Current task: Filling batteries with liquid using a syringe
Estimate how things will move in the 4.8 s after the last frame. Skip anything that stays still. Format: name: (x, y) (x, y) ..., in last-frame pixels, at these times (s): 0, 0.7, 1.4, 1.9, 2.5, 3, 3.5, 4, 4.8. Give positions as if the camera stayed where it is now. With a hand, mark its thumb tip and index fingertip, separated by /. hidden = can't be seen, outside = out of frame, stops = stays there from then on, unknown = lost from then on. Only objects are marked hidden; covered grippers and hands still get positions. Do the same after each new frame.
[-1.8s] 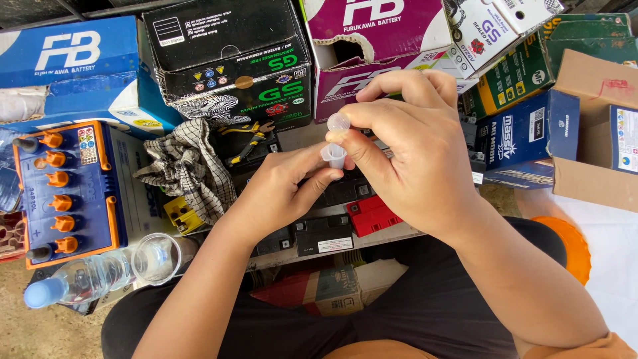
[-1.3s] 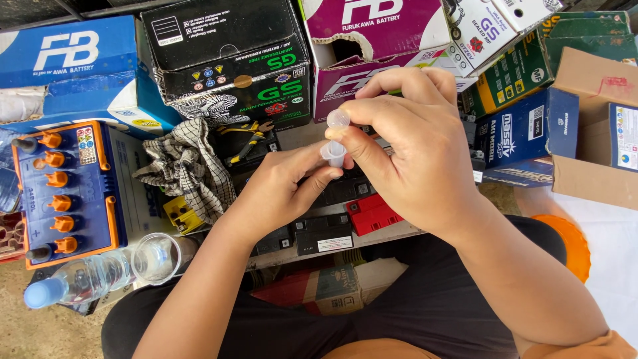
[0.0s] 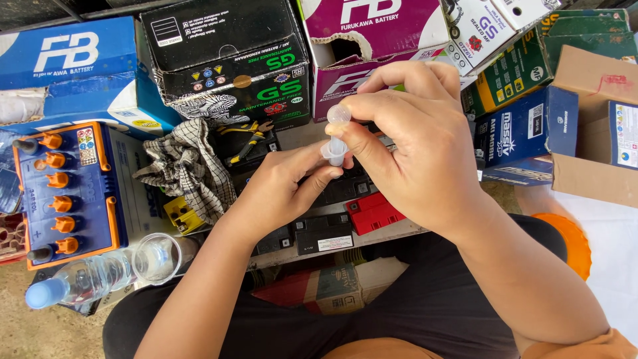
clear plastic syringe with needle: (336, 147) (338, 146) (334, 148) (434, 233) (568, 305) (564, 303) (570, 290) stops
left hand: (337, 174)/(345, 159) (338, 176)/(346, 157) (334, 175)/(345, 143) (423, 233)/(454, 205) (548, 289)/(582, 294) (547, 293)/(583, 302) (556, 264)/(596, 274) (562, 263)/(592, 270) (567, 266)/(596, 274)
right hand: (331, 127)/(339, 116) (339, 123)/(345, 109) (337, 126)/(345, 113) (415, 280)/(452, 252) (530, 344)/(567, 305) (540, 327)/(562, 299) (538, 300)/(561, 286) (540, 292)/(559, 282) (540, 290)/(558, 282)

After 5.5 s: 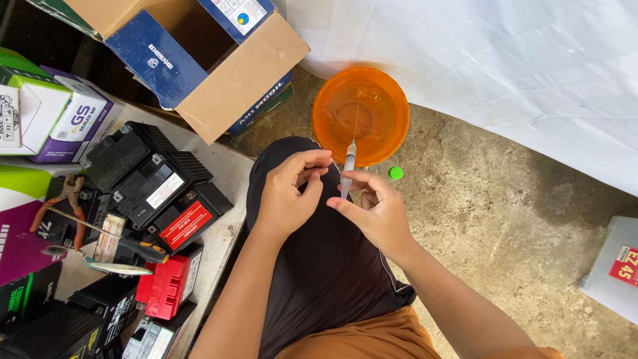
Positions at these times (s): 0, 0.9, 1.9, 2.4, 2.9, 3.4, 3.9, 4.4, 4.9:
clear plastic syringe with needle: (348, 171) (345, 171) (344, 168) (340, 171) (293, 214) outside outside outside outside
left hand: (317, 173)/(329, 156) (315, 175)/(329, 159) (310, 182)/(330, 160) (310, 189)/(332, 167) (280, 238)/(296, 225) outside outside outside outside
right hand: (333, 200)/(343, 174) (329, 197)/(339, 177) (326, 195)/(336, 177) (321, 197)/(330, 180) (295, 245)/(290, 239) (238, 357)/(207, 351) outside outside outside

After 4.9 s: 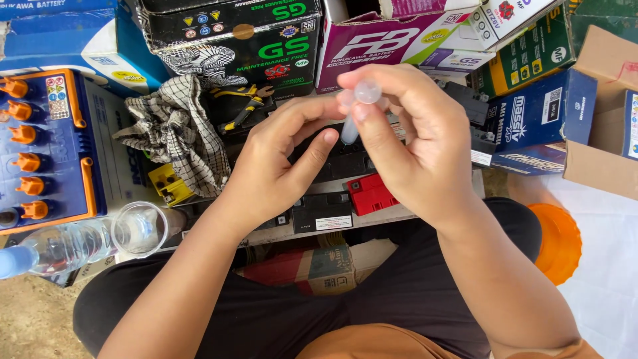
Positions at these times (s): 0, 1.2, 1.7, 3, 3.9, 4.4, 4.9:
clear plastic syringe with needle: (355, 120) (340, 120) (339, 118) (341, 114) (354, 111) stops
left hand: (331, 139)/(342, 107) (337, 145)/(346, 127) (338, 146)/(342, 129) (341, 145)/(342, 130) (347, 142)/(357, 121) stops
right hand: (355, 109)/(349, 82) (336, 119)/(328, 94) (334, 115)/(328, 92) (335, 104)/(334, 85) (357, 97)/(357, 77) stops

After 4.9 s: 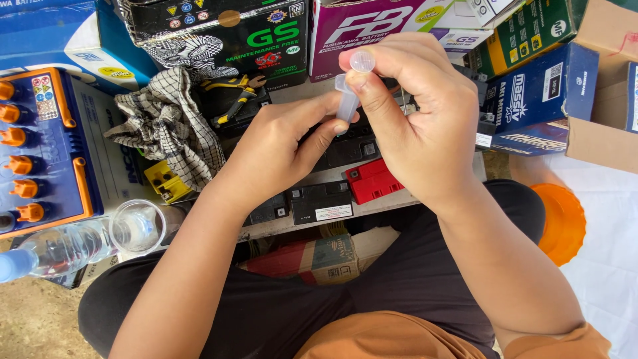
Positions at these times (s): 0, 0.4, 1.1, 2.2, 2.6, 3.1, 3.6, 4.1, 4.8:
clear plastic syringe with needle: (349, 95) (349, 94) (351, 94) (359, 92) (368, 99) (370, 97) stops
left hand: (343, 131)/(351, 108) (344, 130)/(352, 110) (343, 132)/(353, 111) (345, 126)/(361, 105) (348, 131)/(364, 108) (351, 132)/(365, 112) (351, 133)/(364, 112) stops
right hand: (348, 77)/(350, 58) (347, 76)/(349, 58) (350, 73)/(354, 54) (366, 76)/(373, 52) (378, 86)/(384, 65) (382, 79)/(390, 64) (381, 76)/(391, 58) (380, 71)/(391, 55) (381, 68)/(392, 53)

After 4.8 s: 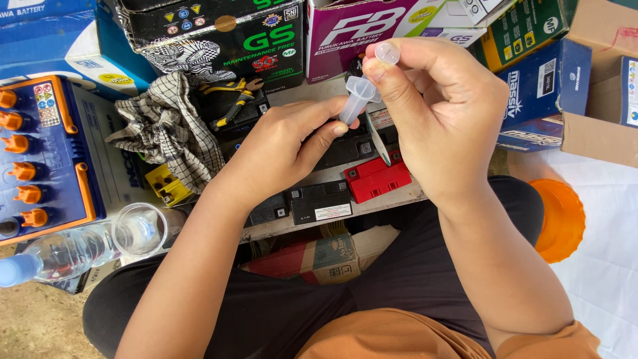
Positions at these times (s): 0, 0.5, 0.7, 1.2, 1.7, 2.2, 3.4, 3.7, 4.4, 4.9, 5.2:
clear plastic syringe with needle: (360, 93) (362, 91) (363, 91) (362, 91) (343, 85) (325, 78) (325, 109) (329, 108) (338, 97) (354, 92) (367, 97)
left hand: (342, 132)/(353, 115) (342, 132)/(354, 115) (342, 132)/(354, 115) (341, 132)/(354, 116) (337, 128)/(348, 107) (329, 124)/(339, 106) (326, 139)/(333, 110) (329, 138)/(333, 118) (334, 137)/(339, 123) (339, 130)/(353, 108) (344, 133)/(357, 110)
right hand: (369, 68)/(379, 53) (371, 65)/(381, 48) (372, 64)/(382, 47) (371, 67)/(379, 48) (342, 57)/(350, 32) (310, 46)/(311, 22) (320, 89)/(314, 70) (327, 86)/(323, 71) (335, 69)/(341, 49) (362, 61)/(371, 38) (384, 71)/(396, 53)

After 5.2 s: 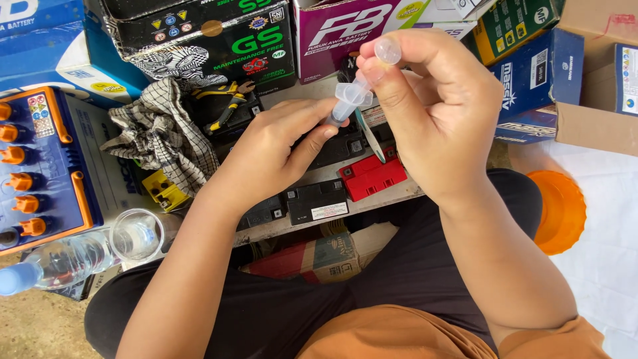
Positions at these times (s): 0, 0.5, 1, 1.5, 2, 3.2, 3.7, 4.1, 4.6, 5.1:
clear plastic syringe with needle: (352, 96) (356, 96) (357, 96) (357, 96) (354, 96) (448, 205) (472, 209) (502, 220) (512, 229) (522, 236)
left hand: (332, 132)/(344, 109) (335, 134)/(345, 113) (336, 134)/(345, 115) (335, 135)/(346, 114) (333, 133)/(345, 112) (432, 212)/(443, 190) (443, 202)/(458, 191) (474, 198)/(491, 196) (503, 197)/(519, 204) (538, 217)/(541, 224)
right hand: (365, 70)/(375, 51) (372, 63)/(380, 49) (375, 59)/(385, 45) (379, 56)/(387, 41) (372, 63)/(384, 39) (444, 201)/(446, 195) (470, 203)/(476, 206) (487, 225)/(513, 225) (490, 236)/(538, 219) (484, 235)/(528, 219)

